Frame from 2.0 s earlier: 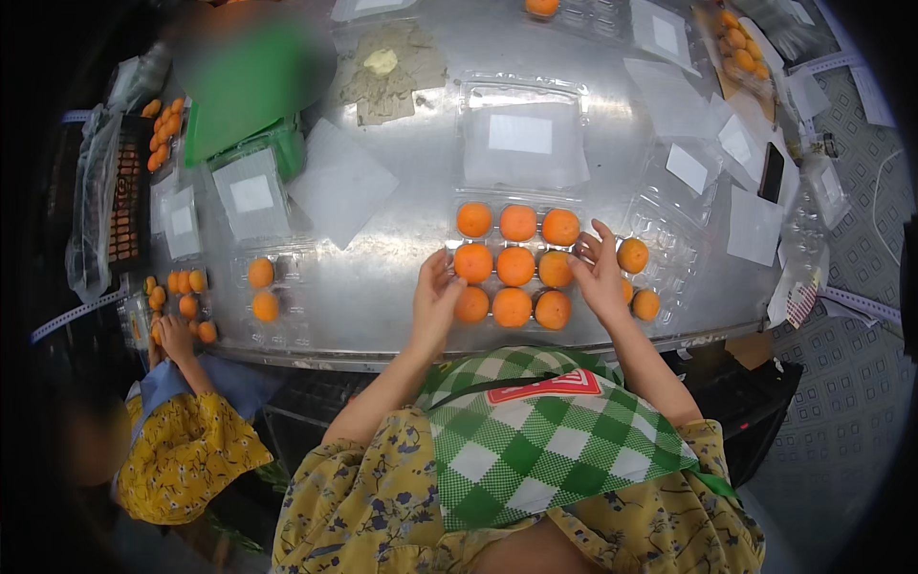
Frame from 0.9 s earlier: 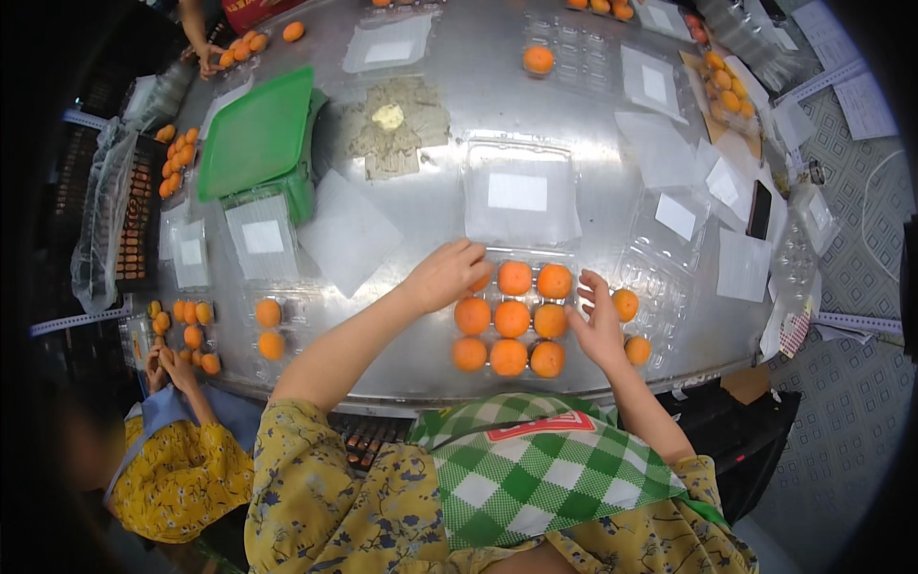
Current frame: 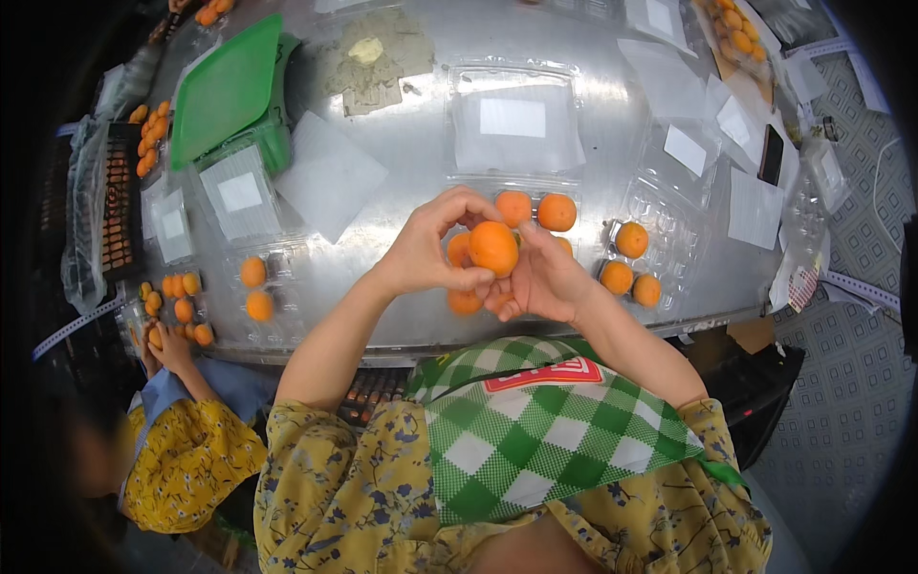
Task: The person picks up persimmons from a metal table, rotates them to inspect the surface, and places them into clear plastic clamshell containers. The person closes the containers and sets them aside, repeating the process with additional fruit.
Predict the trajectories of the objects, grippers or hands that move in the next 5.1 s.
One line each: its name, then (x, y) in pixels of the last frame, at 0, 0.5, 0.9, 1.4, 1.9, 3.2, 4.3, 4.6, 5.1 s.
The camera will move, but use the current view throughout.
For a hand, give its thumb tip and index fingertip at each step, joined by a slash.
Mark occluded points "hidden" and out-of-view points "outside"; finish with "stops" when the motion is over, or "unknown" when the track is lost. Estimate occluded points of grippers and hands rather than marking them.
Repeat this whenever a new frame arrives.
orange persimmon: (493, 248) (537, 263) (526, 268) (528, 266) (525, 267) (520, 269) (515, 268) (513, 269) (492, 273)
left hand: (488, 270)/(493, 219) (492, 275)/(500, 227) (526, 295)/(524, 237) (536, 300)/(524, 231) (534, 287)/(523, 231) (533, 299)/(512, 242) (522, 294)/(508, 241) (518, 288)/(508, 240) (493, 286)/(489, 244)
right hand: (521, 221)/(477, 261) (528, 291)/(542, 221) (523, 290)/(537, 234) (527, 285)/(540, 232) (519, 285)/(537, 238) (534, 276)/(526, 241) (526, 301)/(522, 241) (524, 302)/(522, 239) (529, 278)/(531, 223)

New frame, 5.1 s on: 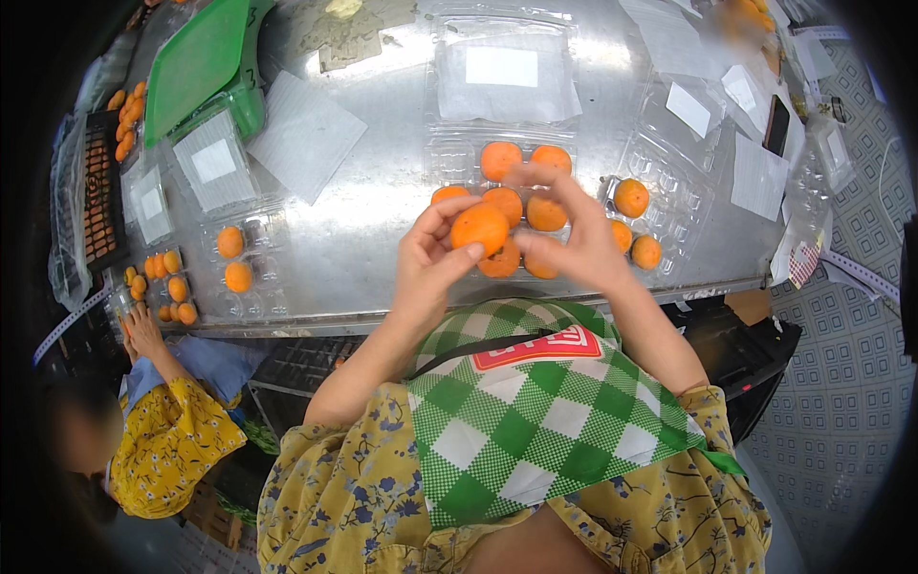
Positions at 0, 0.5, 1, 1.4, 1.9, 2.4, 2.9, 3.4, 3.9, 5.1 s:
orange persimmon: (479, 230) (451, 252) (452, 269) (452, 245) (454, 281) (467, 292) (447, 252) (448, 252) (472, 295) (455, 287)
pinkish-orange persimmon with green calyx: (501, 161) (497, 162) (500, 159) (498, 204) (469, 222) (481, 233) (526, 184) (474, 209) (499, 239) (675, 226)
left hand: (479, 243)/(475, 198) (446, 237)/(470, 222) (458, 238)/(463, 232) (498, 243)/(469, 169) (443, 226)/(485, 204) (426, 198)/(507, 226) (494, 243)/(465, 193) (493, 238)/(466, 179) (440, 211)/(515, 230) (450, 232)/(488, 237)
right hand: (519, 235)/(521, 173) (514, 177)/(503, 148) (512, 177)/(506, 140) (521, 188)/(485, 183) (513, 240)/(508, 153) (501, 277)/(462, 190) (557, 167)/(495, 170) (515, 221)/(507, 184) (508, 288)/(487, 200) (669, 242)/(683, 214)

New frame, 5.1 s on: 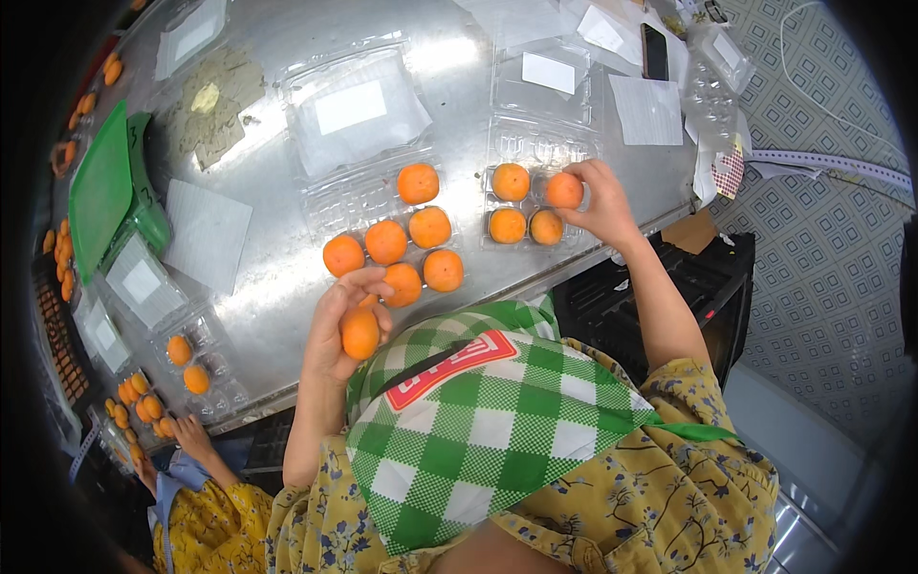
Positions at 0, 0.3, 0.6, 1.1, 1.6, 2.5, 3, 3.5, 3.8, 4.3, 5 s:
orange persimmon: (360, 331) (360, 330) (360, 332) (371, 331) (371, 330) (358, 303) (373, 331) (390, 337) (380, 330) (372, 319) (391, 279)
pinkish-orange persimmon with green calyx: (564, 191) (588, 229) (580, 229) stops
orange persimmon with brown calyx: (417, 184) (417, 184) (417, 184) (417, 184) (413, 185) (371, 261) (362, 284) (365, 280) (420, 234) (559, 189) (522, 196)
left hand: (336, 284)/(377, 274) (335, 281)/(376, 271) (338, 285)/(377, 272) (362, 285)/(387, 271) (369, 284)/(385, 270) (402, 289)/(351, 227) (336, 275)/(388, 259) (329, 255)/(418, 282) (327, 259)/(400, 288) (333, 264)/(382, 272) (404, 307)/(377, 228)
right hand: (567, 208)/(571, 175) (590, 241)/(591, 211) (584, 243)/(583, 214) (458, 204)/(443, 168) (430, 194)/(410, 165) (384, 241)/(373, 238) (400, 304)/(355, 229) (406, 296)/(357, 239) (456, 235)/(418, 204) (567, 204)/(567, 167) (546, 196)/(541, 153)

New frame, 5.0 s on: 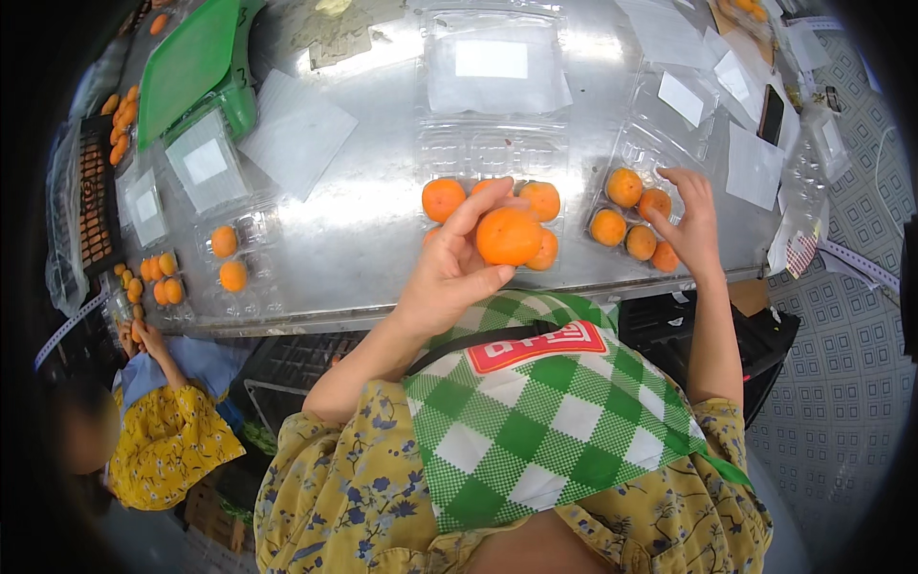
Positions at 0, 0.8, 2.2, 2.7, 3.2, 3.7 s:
orange persimmon: (508, 237) (515, 241) (511, 245) (509, 249) (506, 246) (490, 251)
left hand: (514, 269)/(507, 182) (526, 286)/(478, 174) (499, 261)/(495, 176) (505, 265)/(498, 177) (505, 264)/(496, 177) (493, 278)/(490, 185)
right hand: (654, 213)/(664, 172) (541, 266)/(527, 204) (518, 287)/(496, 207) (517, 283)/(495, 208) (513, 286)/(495, 206) (516, 277)/(466, 216)

